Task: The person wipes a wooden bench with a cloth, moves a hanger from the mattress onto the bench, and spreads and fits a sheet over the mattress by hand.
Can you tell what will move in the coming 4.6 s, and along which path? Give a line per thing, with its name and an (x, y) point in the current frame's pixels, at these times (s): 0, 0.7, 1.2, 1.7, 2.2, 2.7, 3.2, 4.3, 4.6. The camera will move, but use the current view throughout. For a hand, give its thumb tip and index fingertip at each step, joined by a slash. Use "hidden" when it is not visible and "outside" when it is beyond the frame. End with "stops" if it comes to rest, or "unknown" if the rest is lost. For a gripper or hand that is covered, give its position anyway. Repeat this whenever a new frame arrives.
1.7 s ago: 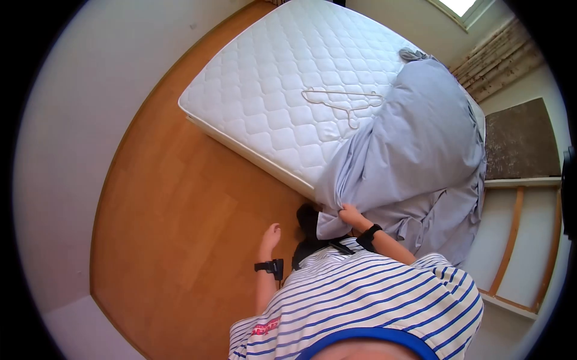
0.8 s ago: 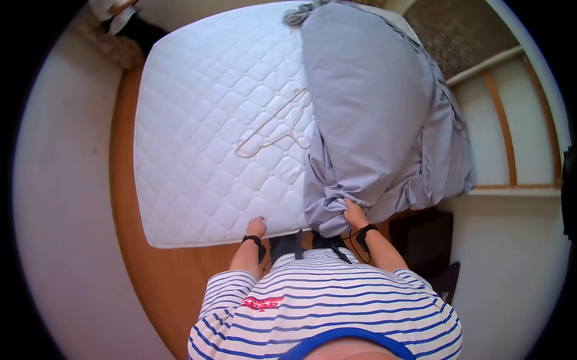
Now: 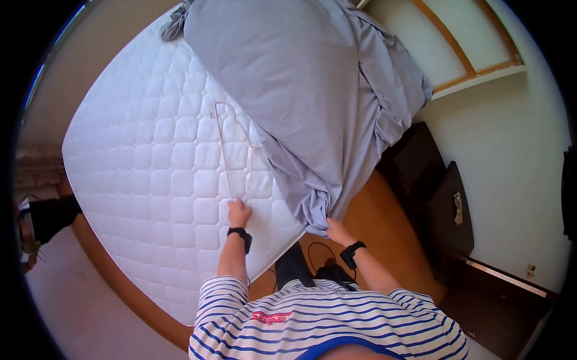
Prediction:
white plastic hanger: (234, 148) (272, 178) (280, 206) (442, 152) (460, 210) (463, 201) (462, 214) (448, 209) (448, 209)
gray bed sheet: (302, 99) (320, 80) (348, 78) (364, 75) (379, 76) (379, 76) (379, 76) (367, 82) (340, 81)
left hand: (247, 208)/(241, 205) (279, 210)/(278, 213) (285, 243)/(276, 250) (451, 169)/(450, 169) (457, 207)/(454, 206) (467, 207)/(468, 206) (424, 184)/(421, 183) (380, 145)/(373, 140) (331, 127)/(314, 134)
right hand: (328, 228)/(325, 219) (372, 201)/(370, 192) (407, 204)/(406, 195) (445, 190)/(440, 184) (460, 206)/(458, 203) (467, 207)/(465, 204) (463, 215)/(462, 212) (425, 196)/(423, 194) (383, 171)/(380, 171)

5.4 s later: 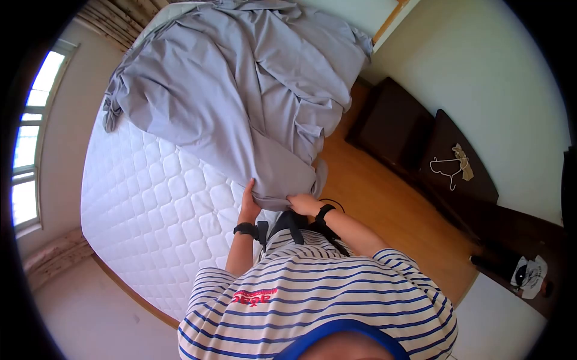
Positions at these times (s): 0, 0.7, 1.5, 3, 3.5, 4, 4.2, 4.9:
gray bed sheet: (243, 99) (249, 151) (234, 158) (196, 258) (183, 266) (191, 284) (191, 293) (191, 300)
left hand: (252, 180)/(261, 177) (224, 271)/(229, 262) (202, 258)/(210, 256) (178, 349)/(172, 344) (147, 327)/(149, 323) (157, 348)/(156, 343) (163, 357)/(161, 352) (157, 348)/(158, 344)
right hand: (290, 206)/(290, 200) (276, 296)/(276, 288) (257, 308)/(256, 303) (218, 333)/(215, 328) (208, 347)/(208, 344) (220, 351)/(218, 346) (218, 357)/(216, 352) (214, 351)/(216, 351)

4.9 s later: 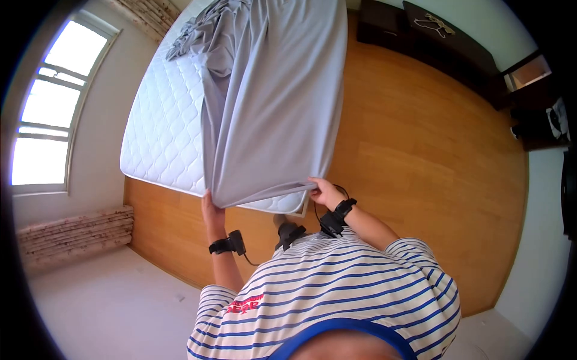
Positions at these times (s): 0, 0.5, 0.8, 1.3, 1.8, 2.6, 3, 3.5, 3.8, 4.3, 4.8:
gray bed sheet: (275, 90) (244, 95) (248, 90) (231, 87) (221, 95) (211, 116) (205, 106) (191, 88) (184, 74) (163, 78) (161, 121)
left hand: (206, 193)/(211, 187) (219, 197)/(224, 195) (221, 200)/(224, 199) (208, 195)/(208, 188) (182, 162)/(193, 163) (160, 191)/(166, 196) (174, 192)/(179, 195) (163, 174)/(169, 180) (171, 125)/(174, 125) (134, 86)/(140, 84) (92, 159)/(90, 156)
right hand: (309, 177)/(311, 180) (286, 201)/(288, 205) (289, 205)/(288, 208) (264, 209)/(265, 208) (256, 225)/(255, 228) (259, 239)/(257, 240) (217, 227)/(215, 226) (171, 174)/(168, 173) (169, 187)/(170, 184) (197, 202)/(203, 197) (216, 212)/(219, 209)

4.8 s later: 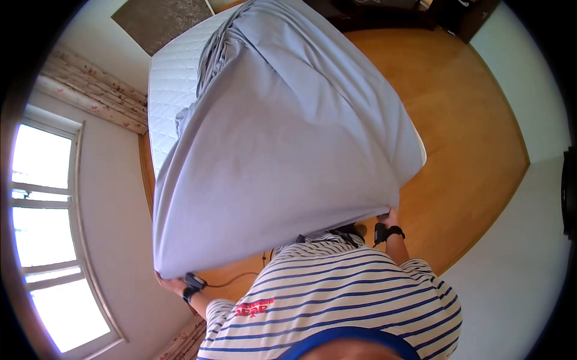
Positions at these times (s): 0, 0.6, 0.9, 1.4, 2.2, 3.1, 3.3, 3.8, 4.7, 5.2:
gray bed sheet: (284, 144) (311, 97) (322, 101) (304, 137) (274, 155) (242, 204) (224, 196) (156, 201) (266, 127) (266, 127)
left hand: (164, 265)/(154, 265) (186, 148)/(183, 139) (189, 191)/(178, 182) (196, 284)/(189, 276) (199, 269)/(197, 261) (240, 318)/(252, 317) (218, 317)/(222, 311) (184, 293)/(186, 291) (142, 268)/(146, 269) (130, 243)/(132, 246)
right hand: (386, 203)/(384, 200) (459, 145)/(448, 140) (494, 159)/(491, 155) (398, 199)/(395, 205) (378, 235)/(377, 234) (242, 294)/(240, 283) (238, 289)/(237, 284) (191, 278)/(186, 279) (176, 267)/(181, 269) (143, 229)/(145, 229)

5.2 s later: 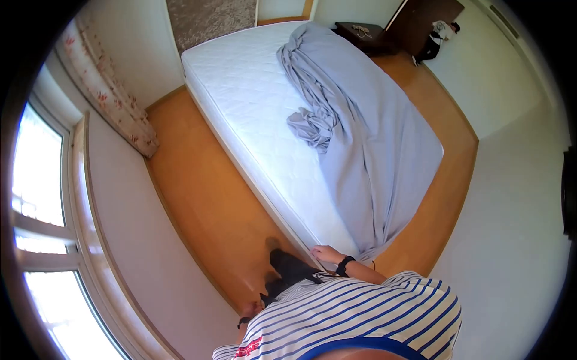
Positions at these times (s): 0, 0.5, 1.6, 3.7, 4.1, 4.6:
gray bed sheet: (365, 139) (365, 139) (333, 111) (288, 113) (279, 113) (306, 102)
left hand: (251, 296)/(255, 298) (229, 193)/(230, 196) (251, 130)/(252, 133) (160, 120)/(161, 118) (146, 87)/(145, 91) (184, 114)/(196, 113)
right hand: (315, 253)/(312, 253) (322, 217)/(318, 216) (301, 175)/(297, 177) (247, 217)/(256, 231) (264, 235)/(272, 249) (246, 101)/(256, 100)

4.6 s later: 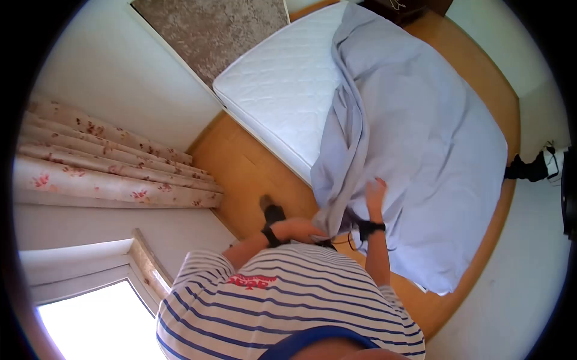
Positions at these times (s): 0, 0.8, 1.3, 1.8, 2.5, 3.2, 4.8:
gray bed sheet: (410, 148) (318, 89) (299, 45) (284, 40) (261, 42) (258, 37) (255, 25)
left hand: (315, 244)/(328, 236) (195, 154)/(189, 157) (172, 98)/(175, 102) (220, 59)/(224, 65) (210, 46)/(214, 48) (203, 38)/(209, 33) (204, 54)/(207, 52)
right hand: (366, 183)/(376, 178) (278, 130)/(287, 130) (257, 82)/(256, 86) (205, 70)/(210, 74) (197, 72)/(203, 68) (203, 64)/(203, 62) (223, 25)/(225, 31)

